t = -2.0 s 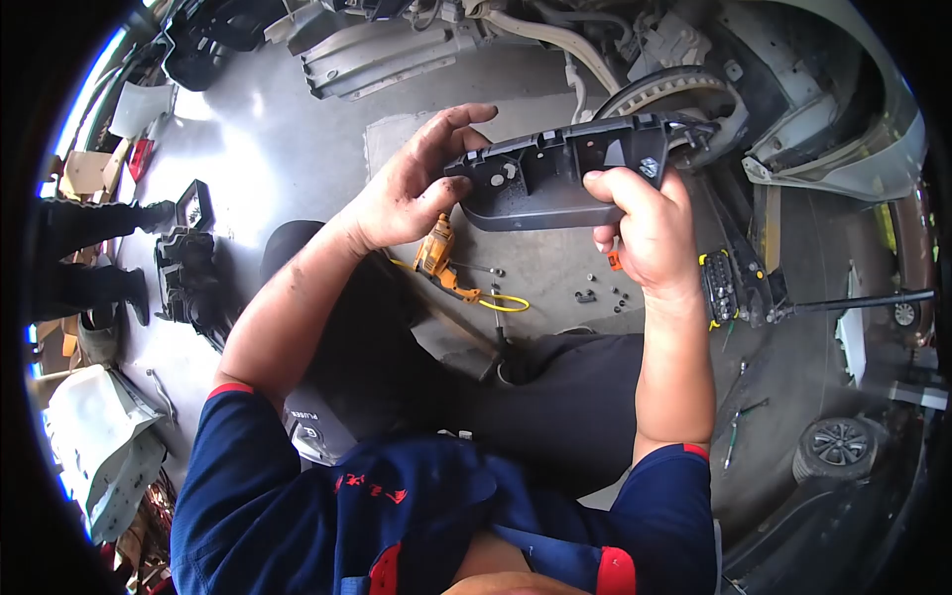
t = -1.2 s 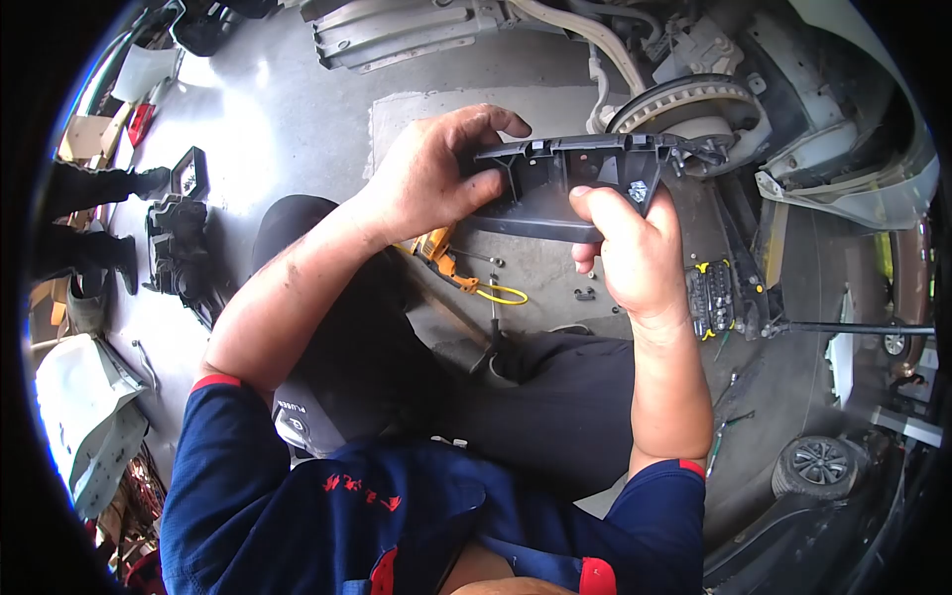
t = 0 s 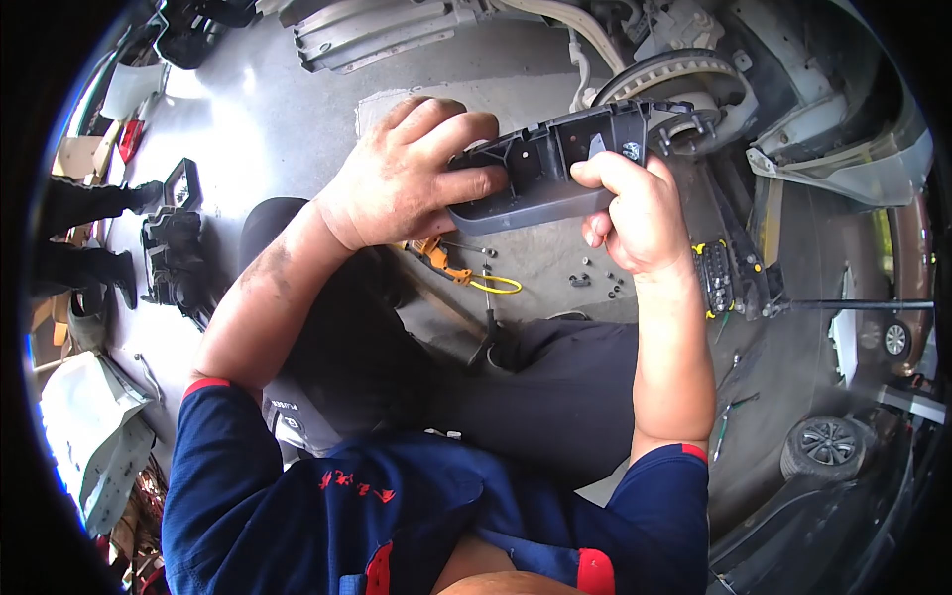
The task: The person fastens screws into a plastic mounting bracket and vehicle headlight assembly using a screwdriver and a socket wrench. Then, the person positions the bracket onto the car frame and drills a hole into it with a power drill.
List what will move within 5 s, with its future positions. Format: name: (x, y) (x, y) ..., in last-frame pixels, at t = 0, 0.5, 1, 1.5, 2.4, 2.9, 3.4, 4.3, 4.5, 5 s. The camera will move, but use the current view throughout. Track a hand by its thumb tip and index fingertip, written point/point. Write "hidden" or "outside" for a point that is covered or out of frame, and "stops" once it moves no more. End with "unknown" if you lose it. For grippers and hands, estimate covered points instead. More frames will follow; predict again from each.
black plastic mounting bracket: (553, 167) (549, 173) (548, 173) (593, 136) (554, 142) (564, 140) (525, 169) (518, 167) (556, 178) (504, 188)
left hand: (445, 210)/(492, 175) (455, 214)/(492, 176) (459, 212)/(493, 180) (448, 165)/(421, 92) (489, 262)/(478, 246) (488, 215)/(516, 201) (494, 186)/(522, 114) (484, 173)/(477, 161) (439, 125)/(432, 144) (500, 191)/(508, 176)
right hand: (587, 158)/(581, 166) (578, 161)/(576, 175) (577, 163)/(576, 178) (657, 139)/(650, 111) (591, 130)/(576, 108) (591, 131)/(587, 133) (546, 170)/(564, 136) (538, 182)/(550, 162) (572, 157)/(578, 147) (514, 180)/(525, 167)

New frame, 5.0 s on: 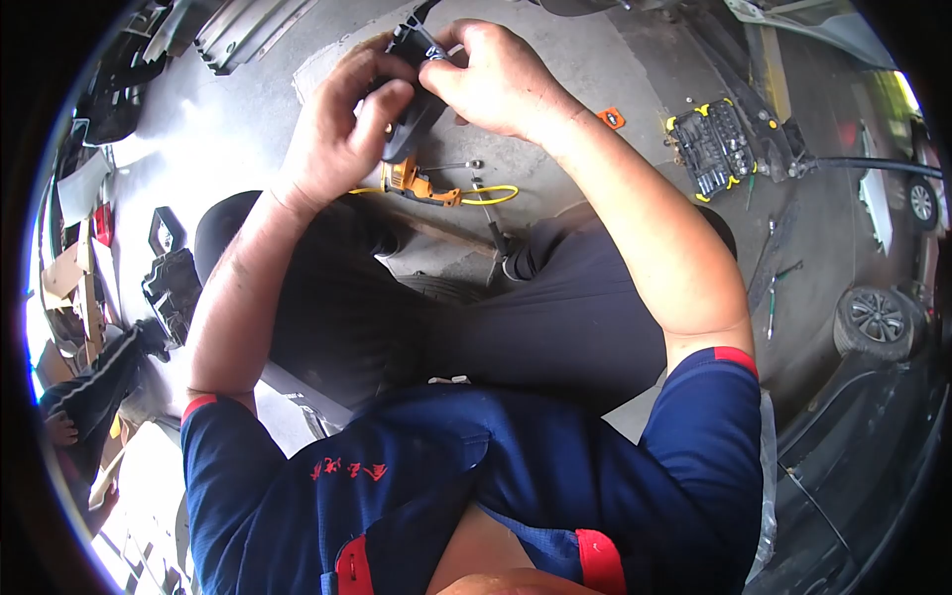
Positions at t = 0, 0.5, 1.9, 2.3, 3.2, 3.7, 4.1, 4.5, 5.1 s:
black plastic mounting bracket: (412, 86) (351, 94) (349, 95) (370, 85) (369, 56) (338, 38) (346, 60) (346, 59) (367, 67)
metal screw: hidden hidden hidden hidden hidden (357, 26) (388, 45) (399, 42) (412, 61)
left hand: (400, 90)/(408, 71) (343, 68)/(354, 64) (322, 62)/(368, 54) (372, 76)/(380, 75) (365, 96)/(366, 45) (344, 83)/(334, 16) (367, 98)/(353, 33) (362, 94)/(343, 35) (374, 107)/(362, 49)
right hand: (420, 73)/(437, 56) (401, 122)/(366, 79) (500, 147)/(498, 147) (475, 174)/(476, 172) (450, 139)/(459, 137) (371, 14)/(377, 17) (398, 39)/(407, 36) (410, 25)/(425, 43) (424, 30)/(437, 74)

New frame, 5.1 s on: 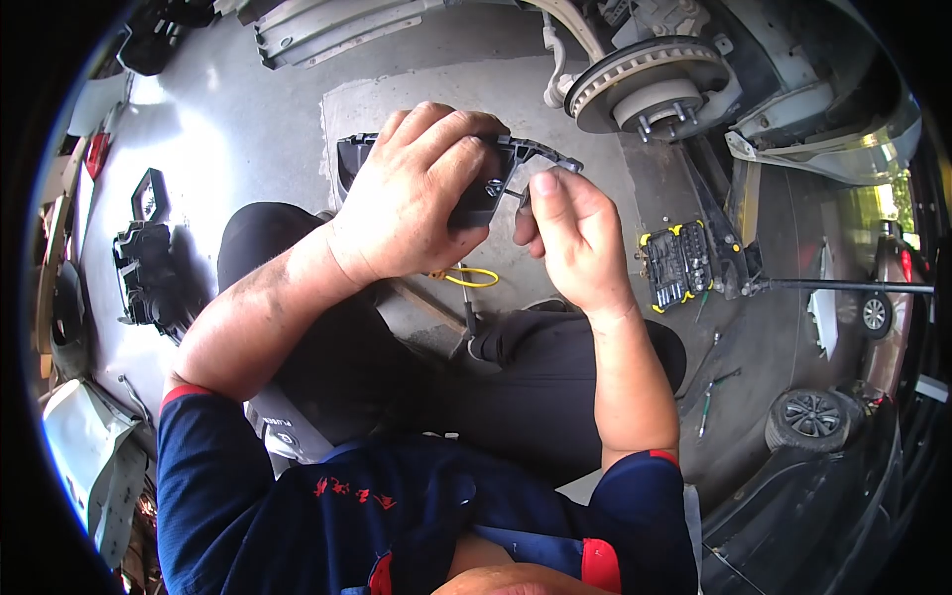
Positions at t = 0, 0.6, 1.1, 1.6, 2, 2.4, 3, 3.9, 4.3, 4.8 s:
black plastic mounting bracket: (473, 178) (469, 181) (457, 159) (430, 156) (402, 141) (414, 164) (390, 169) (395, 170) stops
black-handled socket screwdriver: (470, 312) (470, 312) (470, 312) (467, 300) (484, 281) (551, 279) (530, 267) stops
metal screw: (513, 193) (507, 197) (481, 163) (450, 173) (423, 162) (444, 197) (429, 197) (438, 204) stops
left hand: (461, 212)/(481, 166) (457, 211)/(474, 168) (461, 181)/(455, 158) (425, 182)/(419, 156) (392, 166)/(403, 132) (414, 201)/(431, 153) (405, 207)/(412, 162) (411, 213)/(426, 166) (412, 210)/(426, 170) (413, 219)/(429, 176)
right hand: (537, 178)/(524, 209) (522, 206)/(518, 213) (529, 183)/(514, 216) (465, 327)/(469, 321) (505, 289)/(499, 266) (582, 317)/(576, 278) (560, 306)/(558, 270) (559, 307)/(541, 275) (546, 308)/(535, 267) (559, 304)/(534, 276)

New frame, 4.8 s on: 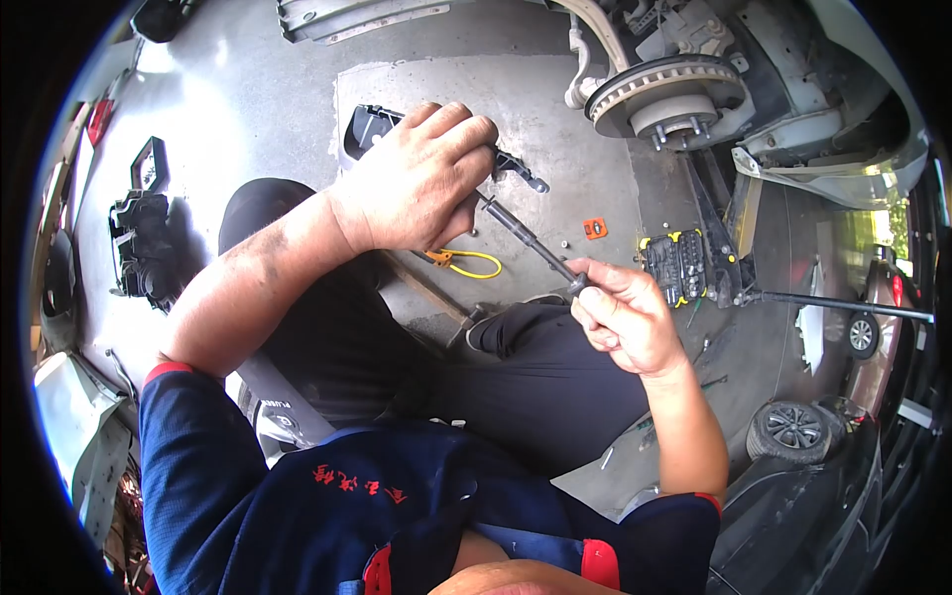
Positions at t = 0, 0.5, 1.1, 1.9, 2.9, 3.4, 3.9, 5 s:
black plastic mounting bracket: (443, 158) (447, 171) (446, 180) (442, 193) (466, 200) (481, 206) (497, 215) (547, 210)
black-handled socket screwdriver: (556, 263) (553, 270) (544, 285) (549, 270) (578, 248) (578, 247) (575, 241) (581, 306)
metal screw: (480, 196) (484, 209) (486, 224) (485, 220) (502, 208) (514, 215) (525, 220) hidden
left hand: (454, 203)/(474, 162) (459, 216)/(479, 180) (464, 223)/(487, 190) (461, 225)/(475, 195) (464, 234)/(482, 183) (482, 247)/(494, 194) (500, 250)/(511, 196) (569, 210)/(541, 203)
right hand: (588, 296)/(565, 269) (578, 300)/(570, 271) (570, 305)/(557, 299) (560, 302)/(558, 259) (597, 272)/(596, 244) (585, 260)/(590, 243) (577, 252)/(589, 236) (585, 300)/(588, 286)

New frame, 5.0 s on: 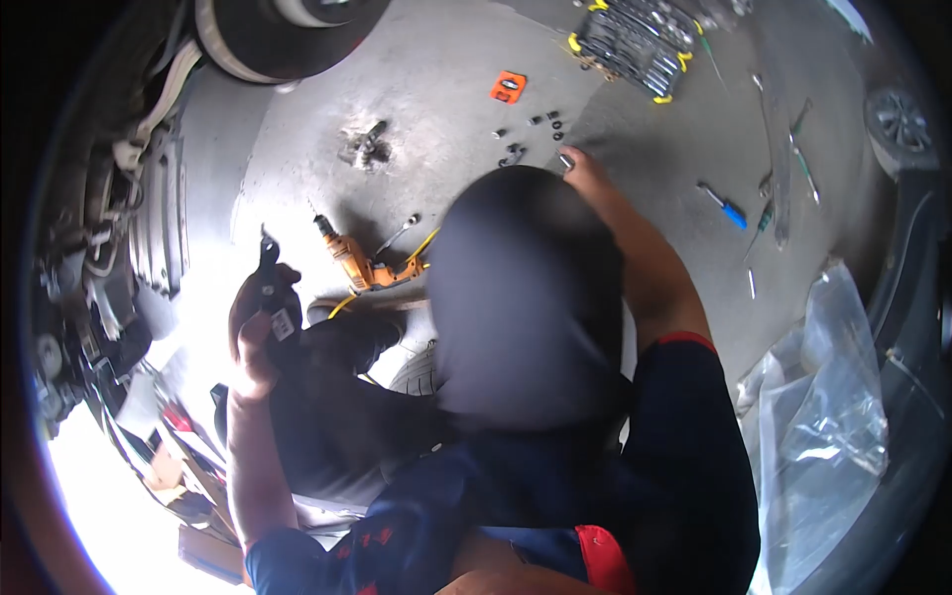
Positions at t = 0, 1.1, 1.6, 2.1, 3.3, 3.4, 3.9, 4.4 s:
black plastic mounting bracket: (274, 309) (260, 293) (123, 328) (171, 360) (414, 227) (412, 222) (409, 222) (427, 206)
left hand: (261, 312)/(293, 274) (254, 377)/(209, 351) (150, 456)/(88, 451) (167, 479)/(129, 446) unknown
right hand: (571, 165)/(562, 146) (542, 150)/(550, 129) (100, 479)/(84, 424) (134, 426)/(112, 417) (383, 227)/(384, 219) (376, 224)/(377, 215) (396, 223)/(397, 217) (430, 195)/(438, 207)

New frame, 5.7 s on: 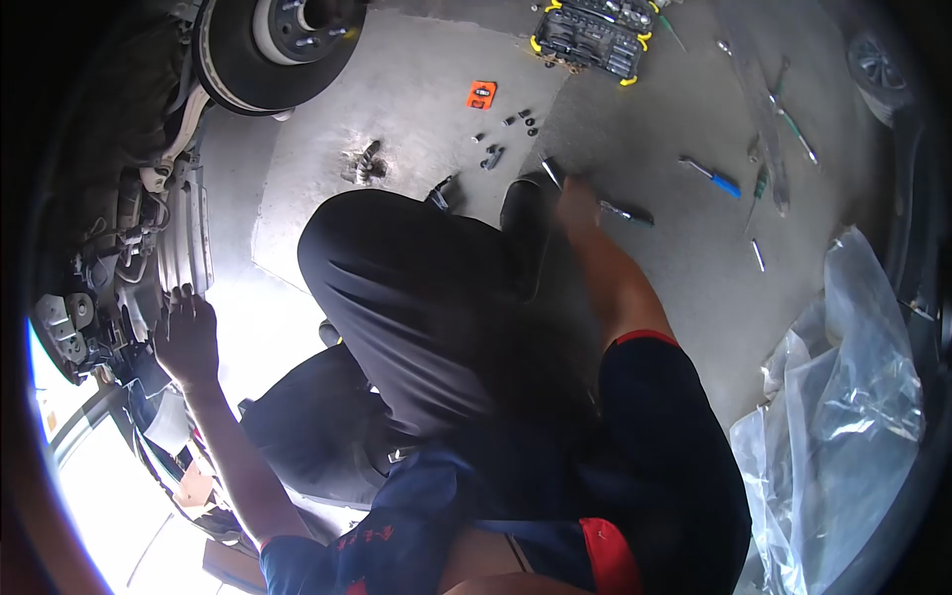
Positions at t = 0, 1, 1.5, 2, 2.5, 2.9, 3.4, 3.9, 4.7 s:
black-handled socket screwdriver: (595, 201) (320, 224) (282, 307) (169, 263) (194, 292) (187, 337) (158, 299) (145, 252) (140, 242)
left hand: (165, 312)/(180, 278) (222, 361)/(223, 348) (174, 405)/(172, 398) (81, 389)/(79, 373) (79, 370)/(76, 351) (83, 383)/(75, 352) unknown
right hand: (558, 199)/(571, 179) (161, 345)/(169, 343) (141, 402)/(146, 398) (76, 382)/(82, 392) (75, 362)/(79, 372) (74, 367)/(83, 356) (69, 363)/(74, 365) (74, 363)/(76, 348) (74, 368)/(77, 352)

